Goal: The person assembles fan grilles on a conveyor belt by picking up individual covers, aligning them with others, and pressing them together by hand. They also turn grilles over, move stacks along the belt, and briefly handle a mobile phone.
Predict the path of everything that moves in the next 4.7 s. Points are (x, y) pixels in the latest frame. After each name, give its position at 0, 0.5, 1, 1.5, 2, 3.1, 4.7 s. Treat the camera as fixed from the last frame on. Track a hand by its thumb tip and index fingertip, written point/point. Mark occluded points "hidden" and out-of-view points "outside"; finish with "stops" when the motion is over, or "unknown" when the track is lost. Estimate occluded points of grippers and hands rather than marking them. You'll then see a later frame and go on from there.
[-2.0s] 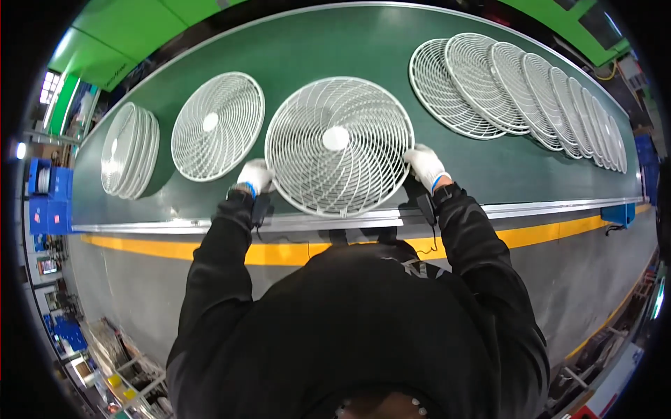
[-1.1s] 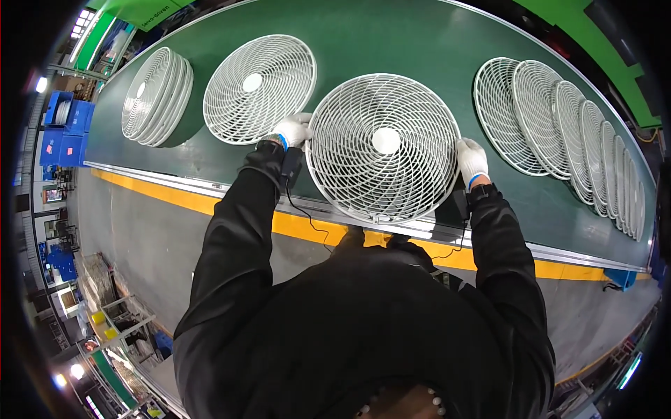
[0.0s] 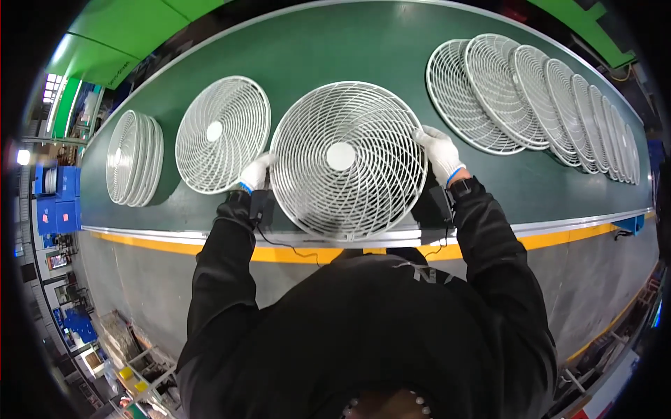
white two-piece fan cage: (346, 159) (331, 147) (291, 215) (263, 205) (211, 132) (263, 122) (263, 122)
white round fan grille: (469, 98) (469, 98) (469, 98) (469, 98) (469, 98) (487, 104) (415, 135)
white round fan grille: (504, 91) (504, 91) (504, 91) (504, 91) (504, 91) (513, 90) (573, 168)
left hand: (277, 155)/(286, 153) (215, 115)/(232, 106) (233, 166)/(246, 148) (252, 206)/(248, 187) (191, 174)/(201, 170) (445, 107)/(444, 103) (330, 107)/(317, 99)
right hand: (417, 134)/(412, 129) (440, 121)/(442, 94) (399, 140)/(389, 119) (481, 167)/(487, 138) (444, 232)/(454, 213) (523, 145)/(524, 127) (626, 180)/(622, 169)

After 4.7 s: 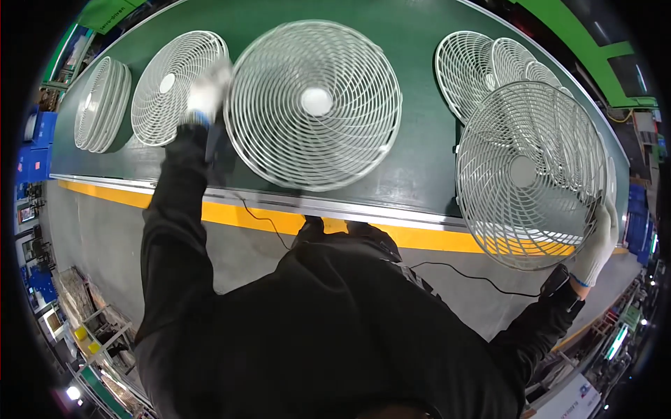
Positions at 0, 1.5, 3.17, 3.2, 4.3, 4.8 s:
white round fan grille: (313, 105) (313, 109) (309, 134) (309, 134) (309, 134) (311, 125)
white round fan grille: (527, 173) (487, 143) (457, 139) (463, 134) (331, 106) (320, 114)
left hand: (226, 71)/(222, 64) (370, 138)/(375, 131) (356, 90)/(363, 56) (357, 87)/(364, 51) (245, 141)/(249, 122) (245, 149)/(248, 143)
right hand: (603, 203)/(599, 189) (571, 195)/(564, 179) (533, 164)/(518, 163) (535, 162)/(520, 162) (419, 138)/(418, 127) (411, 147)/(413, 128)

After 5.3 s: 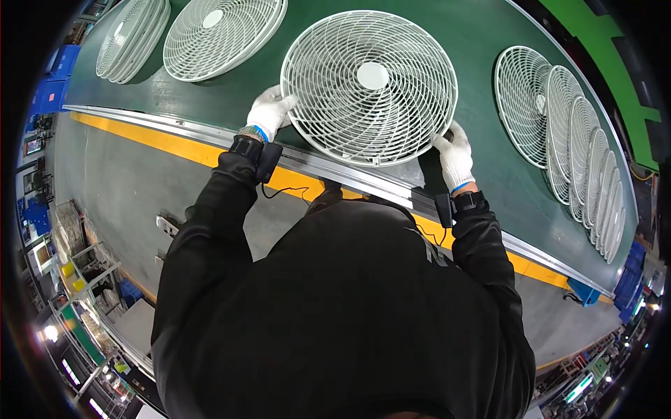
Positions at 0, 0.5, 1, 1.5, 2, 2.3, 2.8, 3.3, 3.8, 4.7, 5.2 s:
white round fan grille: (369, 90) (370, 91) (371, 92) (371, 92) (369, 90) (369, 90) (367, 85) (365, 85) (372, 72) (372, 83) (223, 124)
white round fan grille: (370, 84) (371, 85) (371, 85) (371, 86) (369, 84) (369, 84) (367, 82) (367, 84) (375, 75) (375, 69) (359, 80)
left hand: (296, 93)/(297, 90) (294, 95)/(291, 88) (287, 106)/(289, 98) (293, 104)/(290, 96) (284, 114)/(282, 114) (290, 109)/(287, 114) (283, 104)/(272, 101) (287, 81)/(286, 78) (291, 48)/(297, 49) (308, 47)/(311, 16) (291, 55)/(293, 32)
right hand: (435, 136)/(442, 119) (437, 136)/(445, 123) (443, 115)/(448, 105) (439, 119)/(440, 105) (443, 107)/(447, 118) (443, 110)/(448, 121) (454, 106)/(458, 112) (446, 84)/(447, 81) (468, 69)/(456, 70) (506, 63)/(513, 40) (485, 64)/(493, 13)

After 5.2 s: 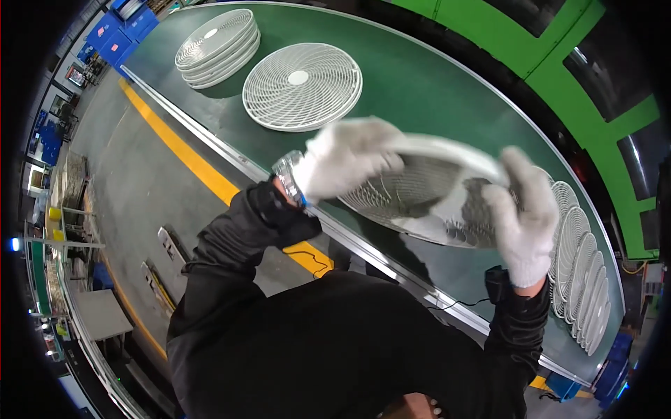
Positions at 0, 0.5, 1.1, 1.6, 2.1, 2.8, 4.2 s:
white round fan grille: (428, 194) (288, 85) (300, 87) hidden hidden hidden hidden
white round fan grille: (428, 185) (284, 77) (301, 81) (297, 76) stops
white round fan grille: (527, 211) (527, 211) (527, 211) (527, 211) (556, 182) (421, 194) (431, 185)
white round fan grille: (564, 215) (564, 215) (564, 215) (559, 232) (599, 235) (562, 265) (528, 262)
left hand: (381, 152)/(384, 134) (242, 110)/(250, 110) (281, 128)/(269, 130) (492, 212)/(494, 210) (523, 179)/(519, 162) (379, 155)/(387, 144) (427, 196)/(428, 191)
right hand: (499, 187)/(510, 156) (481, 275)/(487, 266) (475, 294)/(482, 286) (535, 267)/(546, 252) (594, 271)/(597, 267) (592, 309)/(587, 304) (562, 321)/(555, 313)

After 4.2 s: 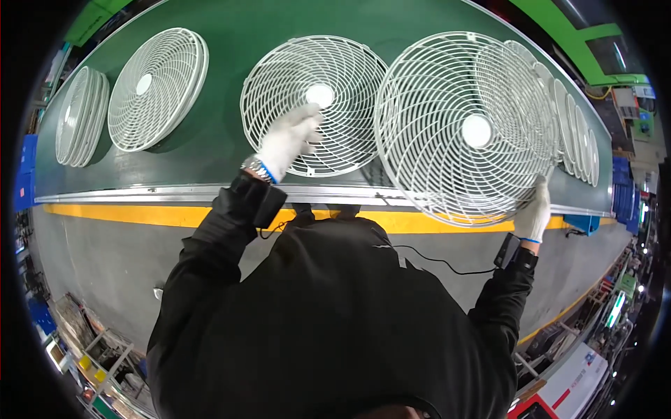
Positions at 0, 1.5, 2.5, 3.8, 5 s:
white round fan grille: (317, 104) (331, 113) (332, 107) stops
white round fan grille: (470, 130) (419, 114) (332, 100) stops
left hand: (315, 118)/(319, 110) (290, 83)/(301, 72) (256, 128)/(255, 113) (258, 133)/(257, 129) (254, 101)/(252, 102)
right hand: (543, 179)/(531, 170) (516, 143)/(498, 129) (406, 149)/(405, 134) (414, 115)/(418, 121) (400, 78)/(406, 76)

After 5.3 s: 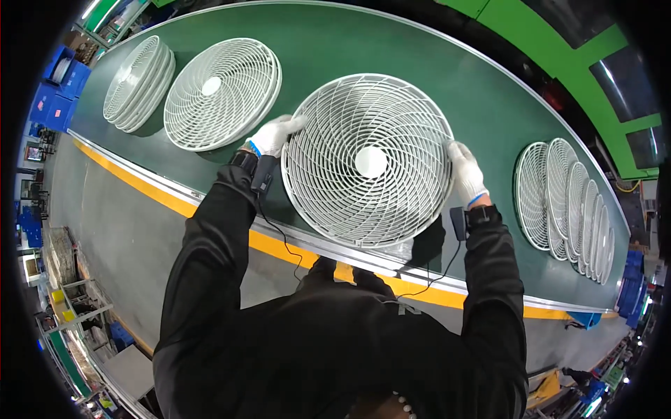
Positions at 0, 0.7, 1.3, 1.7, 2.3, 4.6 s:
white round fan grille: (368, 162) (318, 179) (304, 195) (297, 200) (214, 96) hidden
white round fan grille: (369, 160) (310, 174) (275, 193) (265, 197) (209, 89) (231, 84)
white round fan grille: (534, 195) (534, 195) (534, 195) (534, 195) (534, 195) (574, 201)
white round fan grille: (561, 188) (561, 188) (561, 188) (561, 188) (561, 188) (583, 209)
left hand: (301, 115)/(308, 120) (291, 121)/(298, 97) (259, 158)/(249, 127) (255, 154)/(266, 120) (165, 129)/(173, 126) (531, 181)/(527, 166)
right hand: (447, 143)/(443, 144) (431, 132)/(434, 116) (449, 176)/(455, 155) (445, 195)/(457, 165) (453, 272)/(464, 260) (578, 256)/(580, 250)

